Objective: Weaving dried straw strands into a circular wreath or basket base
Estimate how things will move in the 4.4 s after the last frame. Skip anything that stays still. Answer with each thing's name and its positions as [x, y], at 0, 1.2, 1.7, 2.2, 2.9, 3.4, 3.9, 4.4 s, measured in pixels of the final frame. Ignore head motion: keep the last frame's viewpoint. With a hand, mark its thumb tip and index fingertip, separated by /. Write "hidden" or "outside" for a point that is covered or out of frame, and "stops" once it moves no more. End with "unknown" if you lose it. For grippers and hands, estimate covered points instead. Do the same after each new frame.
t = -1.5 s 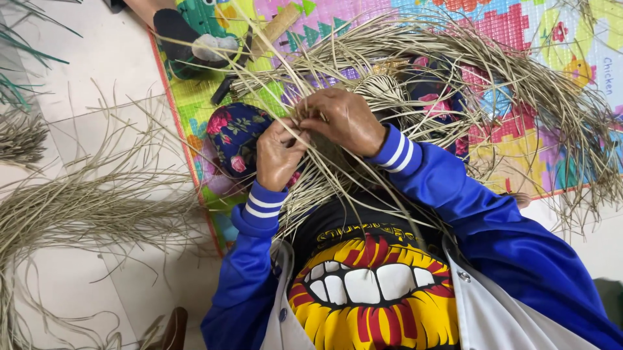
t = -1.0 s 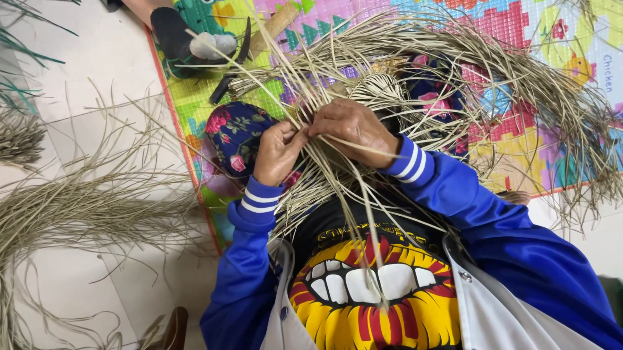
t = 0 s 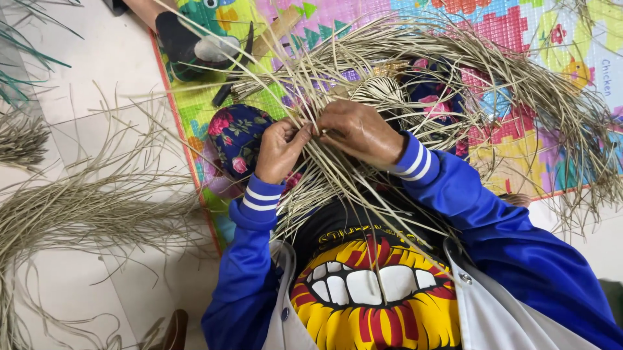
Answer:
partly woven circular straw basket: [354, 134] [367, 135] [364, 137] [374, 129] [360, 135] [359, 139] stops
left hand: [311, 128]/[314, 129] [308, 101]/[302, 132] [324, 130]/[322, 129] [325, 150]/[313, 129] [305, 141]/[304, 138] [273, 163]/[272, 160] [218, 204]/[219, 200] [205, 220]/[206, 216]
right hand: [321, 139]/[320, 130] [342, 225]/[328, 216] [339, 111]/[331, 103] [316, 117]/[310, 96] [330, 132]/[332, 128] [324, 137]/[329, 132] [313, 141]/[319, 136] [309, 140]/[317, 135]

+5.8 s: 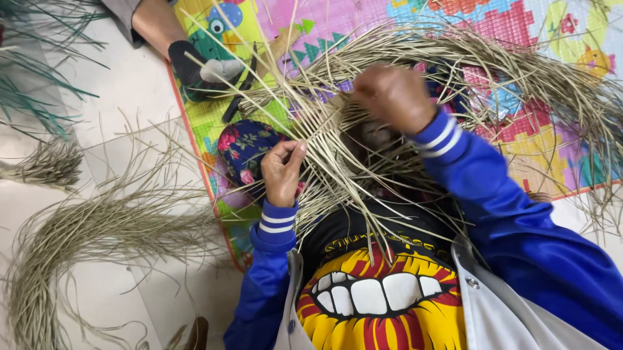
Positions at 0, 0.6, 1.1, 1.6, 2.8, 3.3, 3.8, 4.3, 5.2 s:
right hand: [358, 94]/[361, 92] [325, 168]/[319, 162] [327, 161]/[321, 146] [333, 168]/[324, 171] [309, 153]/[309, 148] [300, 136]/[306, 131] [315, 152]/[315, 149] [302, 113]/[304, 109] [351, 168]/[356, 162]

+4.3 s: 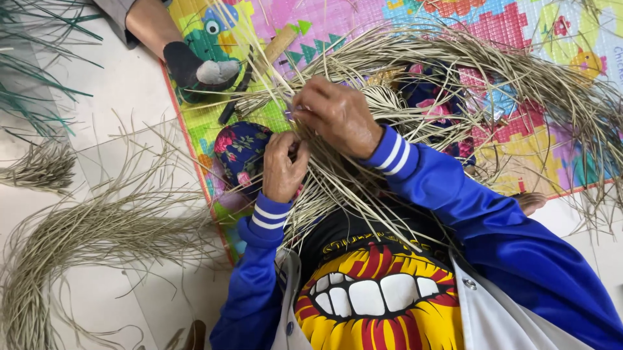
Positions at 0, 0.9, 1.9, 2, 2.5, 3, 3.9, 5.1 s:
partly woven circular straw basket: [352, 142] [355, 145] [362, 144] [362, 144] [363, 143] [356, 147] [358, 147] [360, 153]
left hand: [305, 141]/[301, 147] [305, 136]/[298, 152] [304, 139]/[297, 151] [306, 141]/[297, 154] [308, 142]/[297, 157] [304, 137]/[293, 155] [336, 138]/[312, 151] [319, 147]/[313, 139]
right hand: [299, 115]/[301, 111] [348, 170]/[353, 164] [464, 163]/[466, 165] [479, 154]/[484, 165] [521, 137]/[531, 172] [574, 106]/[603, 78] [360, 143]/[358, 139] [281, 226]/[277, 223]

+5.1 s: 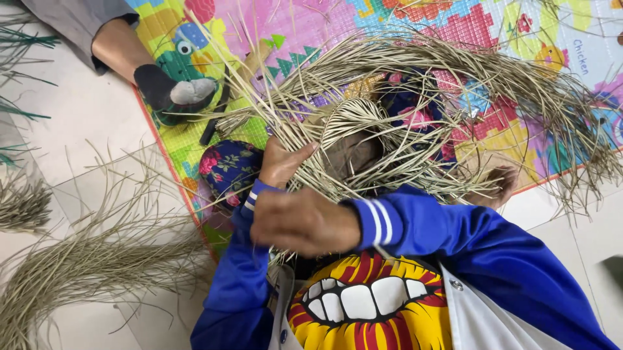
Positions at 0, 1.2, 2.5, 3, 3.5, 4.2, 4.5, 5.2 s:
left hand: [302, 151]/[295, 144] [290, 167]/[290, 170] [281, 159]/[284, 152] [282, 160]/[278, 143] [285, 159]/[274, 145] stops
right hand: [264, 236]/[261, 233] [249, 204]/[250, 205] [299, 152]/[299, 147] [293, 156]/[295, 151] [303, 163]/[299, 158] [304, 168]/[299, 165] [294, 164]/[292, 157] [287, 168]/[288, 166]

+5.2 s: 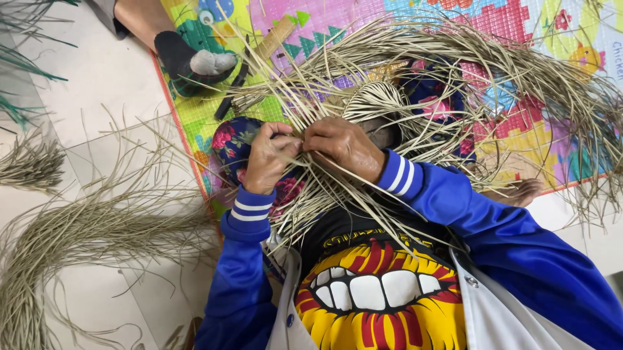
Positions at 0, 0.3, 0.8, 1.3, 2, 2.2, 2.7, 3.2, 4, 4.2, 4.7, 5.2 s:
left hand: [299, 143]/[291, 129] [301, 142]/[292, 127] [303, 144]/[301, 135] [304, 140]/[298, 127] [310, 143]/[303, 121] [310, 142]/[305, 127] [309, 140]/[306, 138] [308, 139]/[304, 136] [307, 140]/[303, 136] [307, 139]/[302, 135] [308, 143]/[303, 135] [308, 146]/[306, 142]
right hand: [305, 150]/[307, 149] [310, 146]/[307, 147] [293, 132]/[299, 121] [320, 158]/[310, 153] [305, 133]/[308, 128] [297, 133]/[300, 131] [338, 162]/[340, 154] [325, 150]/[327, 126] [337, 150]/[333, 149] [338, 153]/[334, 146] [315, 145]/[309, 127] [307, 143]/[303, 125]

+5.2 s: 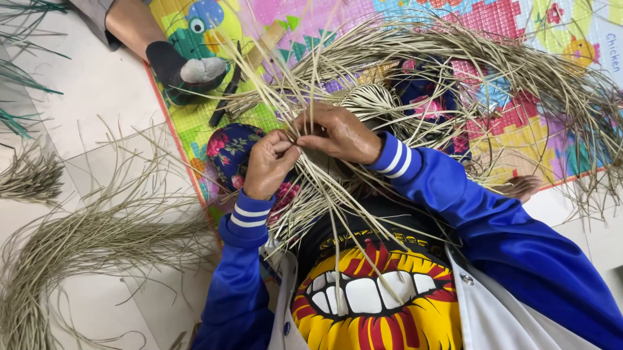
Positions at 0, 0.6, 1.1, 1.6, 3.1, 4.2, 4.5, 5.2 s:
left hand: [302, 147]/[300, 143] [297, 148]/[294, 134] [298, 147]/[294, 135] [298, 141]/[298, 131] [300, 135]/[300, 133] [306, 137]/[306, 134] [309, 137]/[308, 141] [307, 141]/[308, 132]
right hand: [299, 144]/[295, 126] [296, 140]/[298, 135] [291, 140]/[306, 130] [309, 158]/[311, 151] [302, 143]/[312, 135] [310, 140]/[314, 134] [316, 139]/[315, 140] [307, 139]/[314, 134]

